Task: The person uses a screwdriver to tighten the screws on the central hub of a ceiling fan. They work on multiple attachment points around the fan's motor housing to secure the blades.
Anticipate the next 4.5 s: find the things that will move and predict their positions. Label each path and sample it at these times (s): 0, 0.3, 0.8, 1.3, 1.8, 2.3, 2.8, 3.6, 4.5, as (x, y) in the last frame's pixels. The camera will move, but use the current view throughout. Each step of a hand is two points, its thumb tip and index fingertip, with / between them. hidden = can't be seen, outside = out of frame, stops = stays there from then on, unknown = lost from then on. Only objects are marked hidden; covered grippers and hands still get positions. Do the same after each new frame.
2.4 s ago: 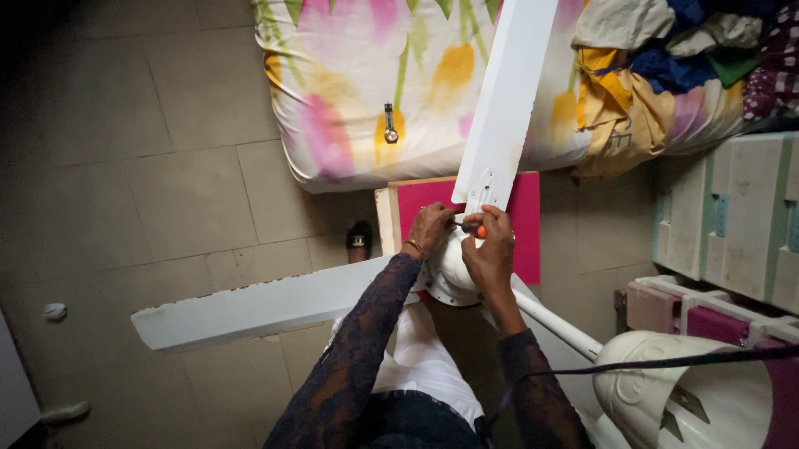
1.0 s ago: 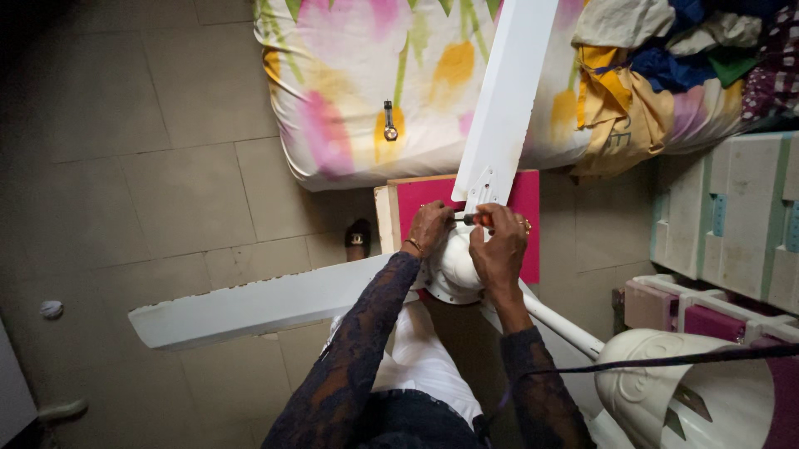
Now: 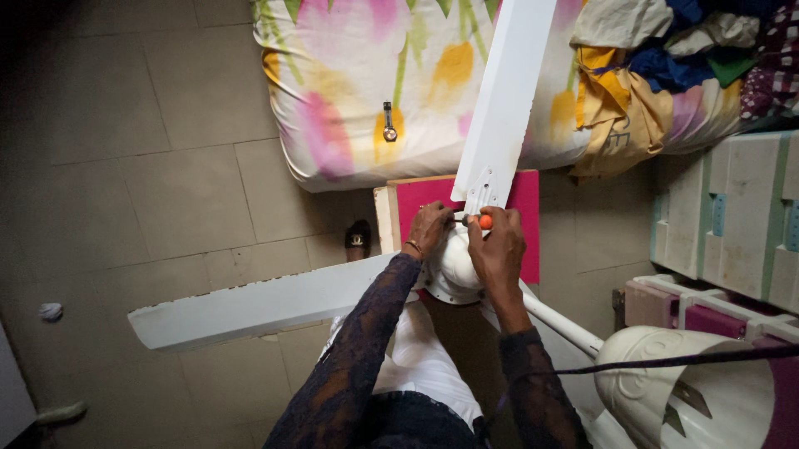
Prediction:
right hand: (473, 221)/(484, 213) (469, 227)/(475, 221) (471, 232)/(469, 222) (471, 231)/(473, 224) (476, 236)/(472, 224) (472, 233)/(469, 224) (477, 235)/(469, 225) (477, 217)/(481, 205) (474, 225)/(475, 211)

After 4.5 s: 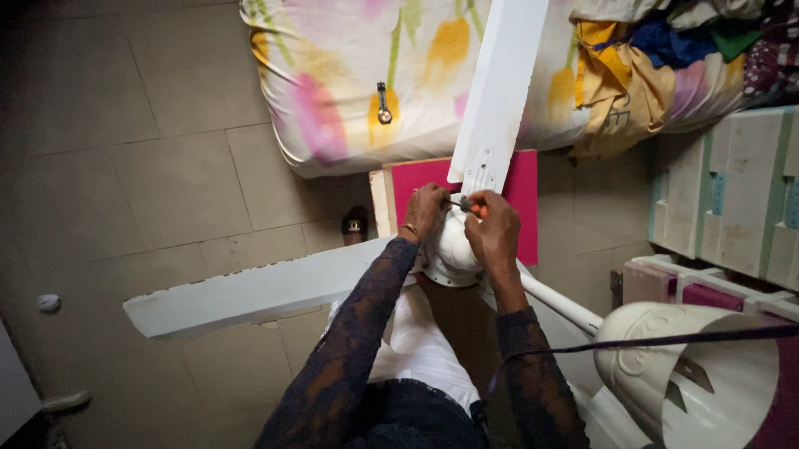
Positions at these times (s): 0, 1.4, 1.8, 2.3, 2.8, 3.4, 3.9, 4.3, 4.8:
screwdriver with black and orange handle: (466, 206) (464, 224) (448, 222) (459, 218) (474, 238) (662, 301) outside (775, 418) outside
left hand: (450, 204)/(446, 200) (409, 184)/(410, 181) (396, 173)/(398, 169) (416, 204)/(416, 188) (440, 220)/(440, 203) (465, 239)/(463, 251) (517, 302)/(501, 309) (536, 352)/(529, 342) (589, 404)/(587, 387)
right hand: (472, 214)/(472, 200) (474, 223)/(486, 203) (458, 221)/(474, 199) (462, 227)/(459, 211) (461, 234)/(465, 227) outside/(794, 399) outside outside outside

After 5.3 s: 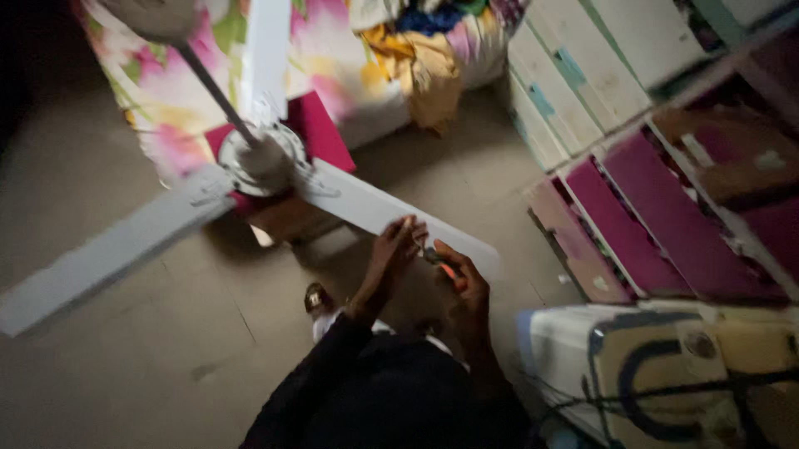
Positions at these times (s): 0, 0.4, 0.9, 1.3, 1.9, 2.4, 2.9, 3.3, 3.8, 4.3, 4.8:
screwdriver with black and orange handle: (433, 257) (484, 238) (550, 162) (571, 92) (542, 7) outside outside outside outside (325, 12) (323, 19)
left hand: (406, 218)/(414, 214) (458, 220)/(435, 193) (523, 119)/(506, 106) (538, 62)/(511, 60) (512, 3)/(476, 2) outside outside outside/(357, 7) (341, 50)/(335, 53) (338, 60)/(328, 60) (337, 62)/(333, 61)
right hand: (449, 266)/(440, 243) (494, 260)/(490, 229) (556, 181)/(549, 158) (584, 107)/(572, 90) (556, 17)/(542, 5) outside outside outside outside (333, 9)/(326, 14) (331, 15)/(325, 18)

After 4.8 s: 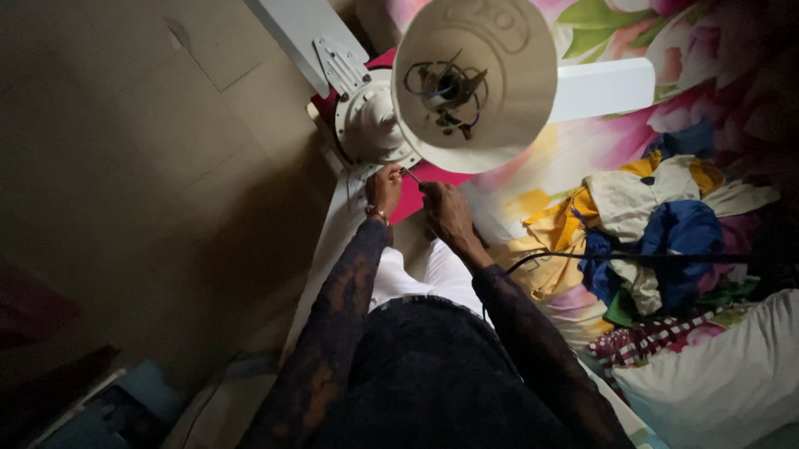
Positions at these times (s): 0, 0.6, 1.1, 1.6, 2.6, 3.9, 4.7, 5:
screwdriver with black and orange handle: (422, 185) (419, 184) (420, 181) (417, 180) (415, 180) (407, 169) hidden hidden
left hand: (398, 172)/(399, 166) (399, 176)/(400, 165) (400, 177)/(400, 165) (399, 174)/(401, 163) (403, 171)/(406, 167) (398, 156)/(405, 161) stops
right hand: (425, 197)/(424, 186) (422, 195)/(421, 183) (423, 191)/(421, 182) (420, 191)/(420, 182) (413, 204)/(412, 190) (407, 196)/(402, 170) (413, 196)/(401, 171) (416, 184)/(415, 165)

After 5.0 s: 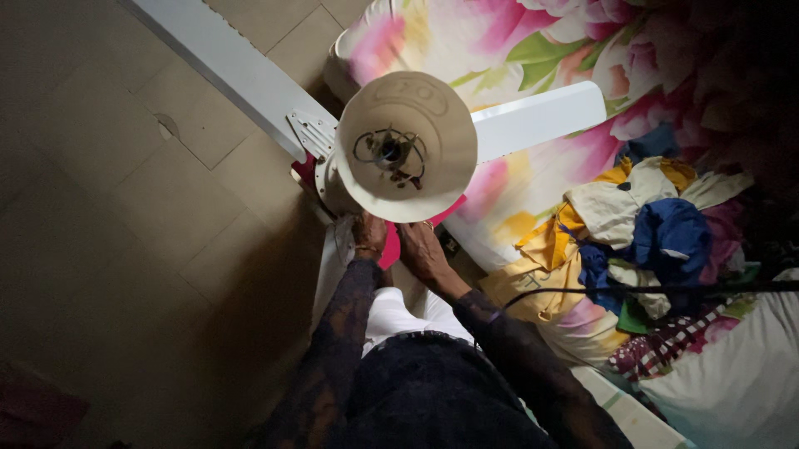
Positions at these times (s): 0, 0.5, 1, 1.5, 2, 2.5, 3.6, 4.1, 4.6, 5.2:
screwdriver with black and orange handle: hidden (398, 226) (424, 239) (429, 238) (422, 242) (401, 237) (393, 229) (377, 228) (386, 241) (392, 236)
left hand: (383, 210)/(383, 209) (382, 209)/(387, 213) (397, 228)/(398, 226) (401, 226)/(399, 224) (394, 231)/(389, 228) (391, 227)/(387, 226) (391, 226)/(388, 224) (387, 222)/(370, 212) (388, 224)/(386, 220) (391, 225)/(386, 219)
right hand: (401, 235)/(398, 217) (406, 238)/(400, 224) (438, 252)/(425, 241) (448, 242)/(432, 232) (429, 249)/(425, 234) (411, 240)/(402, 234) (409, 240)/(398, 234) (392, 244)/(370, 237) (403, 251)/(388, 242) (397, 236)/(391, 225)

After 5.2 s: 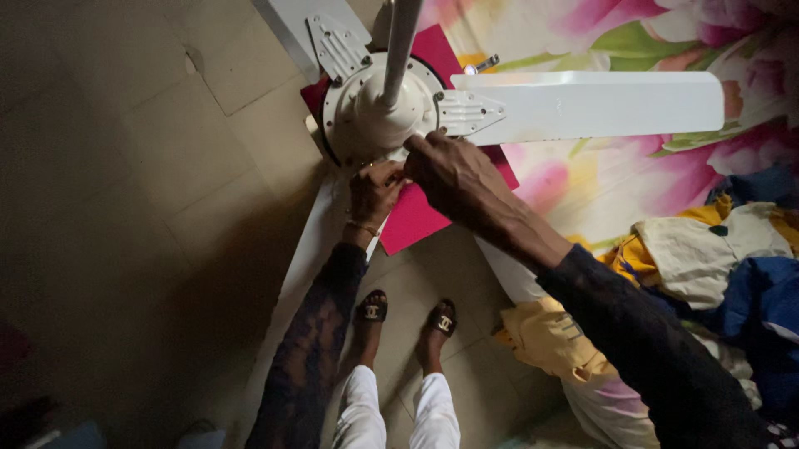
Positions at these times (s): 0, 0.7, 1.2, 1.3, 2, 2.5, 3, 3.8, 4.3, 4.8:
screwdriver with black and orange handle: (409, 167) (405, 163) (405, 159) (404, 158) (420, 156) (421, 160) (419, 159) (430, 160) stops
left hand: (410, 178)/(405, 169) (408, 176)/(401, 170) (405, 175)/(399, 171) (407, 175)/(401, 170) (416, 170)/(414, 162) (419, 171)/(412, 164) (416, 169)/(410, 160) (423, 174)/(415, 165) stops
right hand: (417, 169)/(411, 150) (423, 183)/(395, 162) (421, 181)/(402, 154) (419, 182)/(400, 170) (431, 165)/(421, 148) (423, 165)/(425, 152) (422, 164)/(429, 135) (432, 155)/(438, 147) (430, 164)/(433, 155) (443, 162)/(433, 161)

